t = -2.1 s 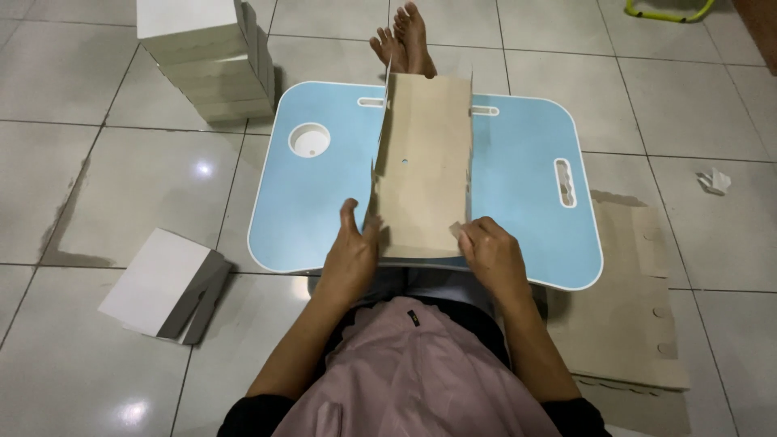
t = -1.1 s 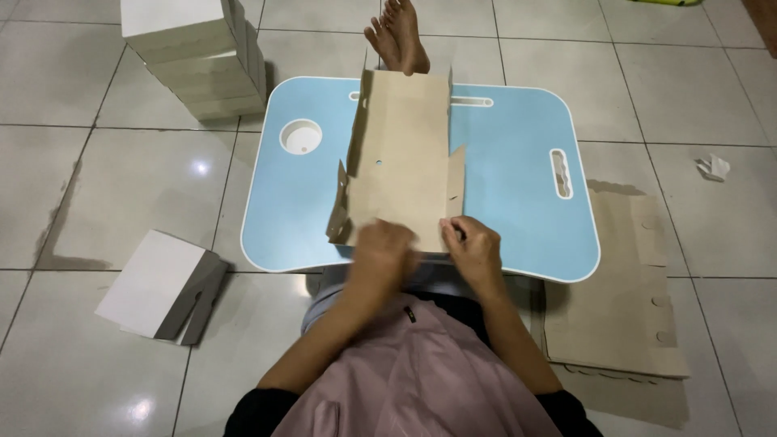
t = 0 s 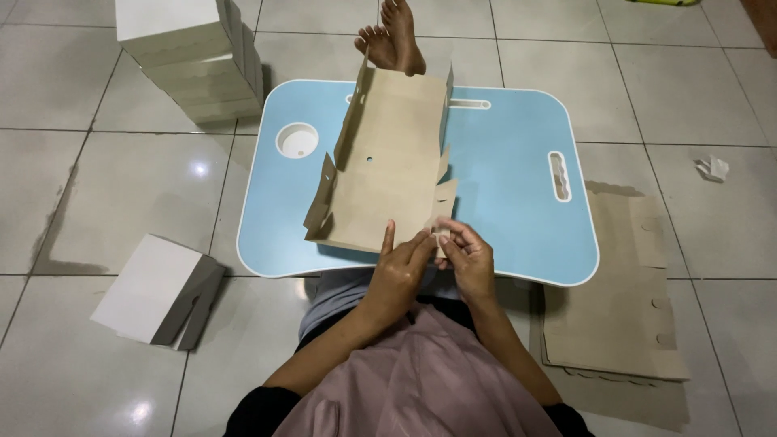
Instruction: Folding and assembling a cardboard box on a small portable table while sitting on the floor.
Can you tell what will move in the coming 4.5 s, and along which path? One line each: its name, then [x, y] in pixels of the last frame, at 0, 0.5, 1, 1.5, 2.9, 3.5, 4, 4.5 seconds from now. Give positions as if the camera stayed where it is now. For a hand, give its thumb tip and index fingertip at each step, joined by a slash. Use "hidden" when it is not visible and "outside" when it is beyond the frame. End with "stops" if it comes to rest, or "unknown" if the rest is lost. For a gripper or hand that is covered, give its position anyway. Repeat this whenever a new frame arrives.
white and brown cardboard box: [392, 161] [396, 165] [407, 167] [424, 166] [446, 150] [440, 155] [428, 159] [431, 157]
left hand: [429, 253]/[436, 239] [439, 255]/[446, 242] [374, 222]/[382, 207] [389, 236]/[393, 209] [432, 224]/[422, 192] [416, 233]/[408, 203] [394, 234]/[379, 201] [395, 234]/[380, 206]
right hand: [441, 238]/[442, 220] [447, 236]/[450, 218] [458, 233]/[449, 228] [492, 220]/[489, 210] [444, 231]/[450, 212] [427, 238]/[429, 227] [407, 243]/[407, 233] [416, 240]/[415, 234]

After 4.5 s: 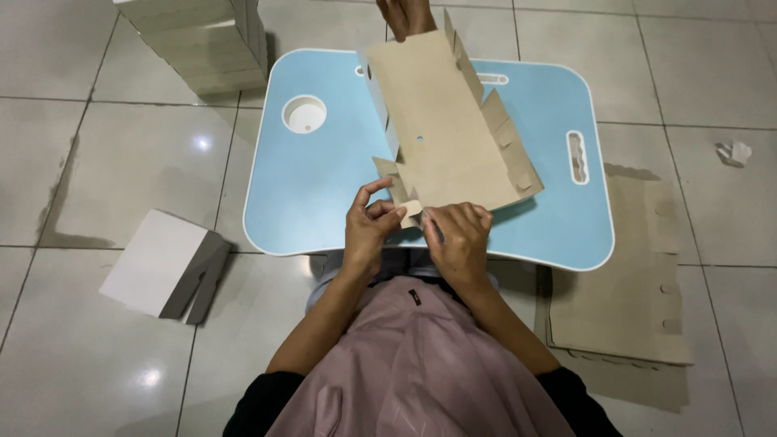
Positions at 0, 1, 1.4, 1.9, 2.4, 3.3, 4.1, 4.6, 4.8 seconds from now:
white and brown cardboard box: [444, 130] [420, 126] [412, 123] [395, 99] [389, 107] [390, 104] [392, 103] stops
left hand: [404, 210]/[389, 181] [385, 130]/[383, 111] [478, 114]/[473, 107] [439, 93]/[444, 79] [434, 127]/[439, 112] [433, 120]/[438, 102] [439, 117]/[441, 100] [443, 119]/[445, 103] [445, 123]/[446, 106]
right hand: [425, 217]/[425, 210] [493, 137]/[506, 160] [469, 137]/[473, 156] [466, 96]/[460, 106] [448, 122]/[448, 130] [452, 113]/[454, 116] stops

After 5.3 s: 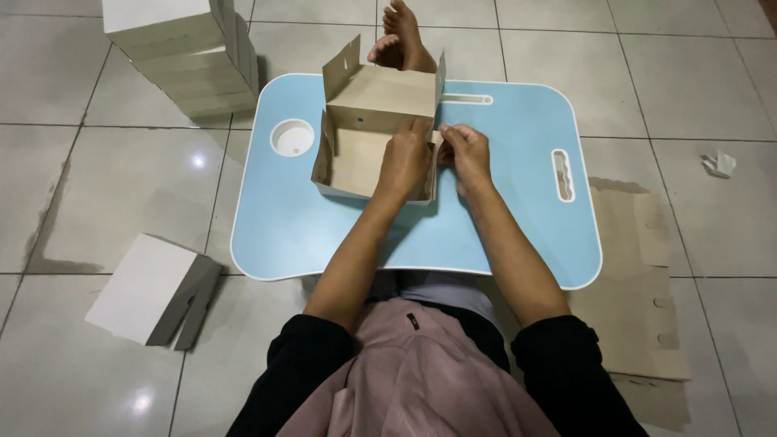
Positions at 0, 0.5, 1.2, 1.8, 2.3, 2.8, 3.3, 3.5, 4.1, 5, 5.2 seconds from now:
white and brown cardboard box: [379, 127] [386, 129] [409, 129] [414, 131] [421, 132] [423, 134] [421, 133] stops
left hand: [426, 148]/[429, 131] [442, 150]/[443, 125] [364, 141]/[351, 111] [359, 142]/[350, 119] [360, 145]/[357, 129] [363, 140]/[358, 123] [366, 142]/[359, 127] [368, 144]/[355, 135] [364, 145]/[350, 135] [364, 145]/[351, 132] [358, 137]/[346, 130]
right hand: [441, 131]/[439, 138] [441, 124]/[440, 122] [462, 127]/[459, 113] [351, 119]/[353, 117] [378, 142]/[368, 120] [384, 143]/[377, 120] [381, 142]/[374, 126] [376, 147]/[368, 132] [377, 150]/[368, 131] [370, 141]/[362, 131] [371, 141]/[363, 133]

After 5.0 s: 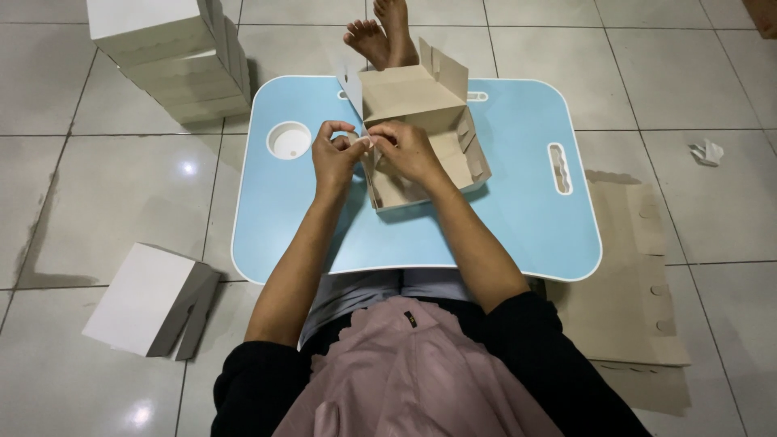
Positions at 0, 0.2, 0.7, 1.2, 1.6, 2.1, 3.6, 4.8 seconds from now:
white and brown cardboard box: [418, 131] [419, 134] [412, 132] [405, 134] [404, 139] [401, 137] [388, 138] [364, 133]
left hand: [366, 143]/[352, 131] [359, 135]/[347, 129] [358, 135]/[354, 131] [348, 136]/[350, 131] [352, 131]/[351, 117] [340, 116]/[343, 117] [382, 156]/[385, 145] [376, 113]/[395, 101]
right hand: [373, 139]/[364, 130] [374, 139]/[365, 132] [363, 146]/[356, 135] [476, 84]/[469, 73] [458, 103]/[455, 99] [446, 107]/[457, 88] [421, 127]/[466, 77] [420, 137]/[420, 106]

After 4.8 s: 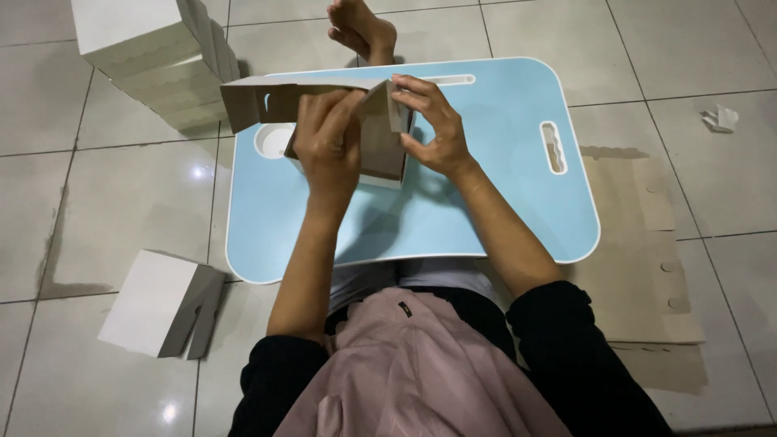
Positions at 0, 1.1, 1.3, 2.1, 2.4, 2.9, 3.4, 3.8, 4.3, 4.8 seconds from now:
white and brown cardboard box: [338, 127] [335, 126] [335, 129] [334, 124] [333, 129] [332, 124] [330, 125] [348, 124] [402, 111] [407, 117]
left hand: [346, 106]/[363, 93] [386, 119]/[391, 118] [391, 118]/[394, 122] [385, 120]/[389, 118] [389, 118]/[394, 118] [389, 120]/[392, 116] [389, 119]/[394, 111] [396, 135]/[406, 113] [351, 132]/[307, 76] [365, 130]/[330, 84]
right hand: [398, 127]/[393, 96] [405, 109]/[404, 108] [407, 108]/[405, 106] [405, 113]/[400, 109] [401, 111]/[400, 105] [397, 115]/[407, 115] [394, 118]/[396, 111] [411, 115]/[426, 102] [472, 79]/[478, 65] [451, 82]/[457, 86]

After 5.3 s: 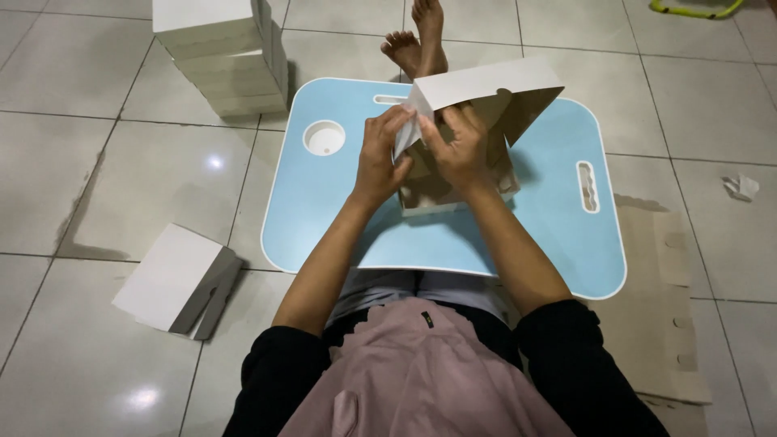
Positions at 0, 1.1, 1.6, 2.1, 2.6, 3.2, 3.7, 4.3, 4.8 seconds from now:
left hand: [404, 144]/[413, 108] [402, 126]/[407, 122] [405, 123]/[405, 122] [412, 127]/[416, 128] [414, 129]/[416, 122] [414, 128]/[417, 124] [430, 149]/[409, 148] [427, 123]/[389, 77] [400, 123]/[403, 83]
right hand: [423, 119]/[429, 108] [439, 84]/[441, 97] [418, 118]/[420, 116] [427, 132]/[429, 132] [427, 134]/[428, 130] [420, 137]/[427, 134] [416, 147]/[423, 125] [483, 144]/[478, 131] [497, 143]/[503, 115]

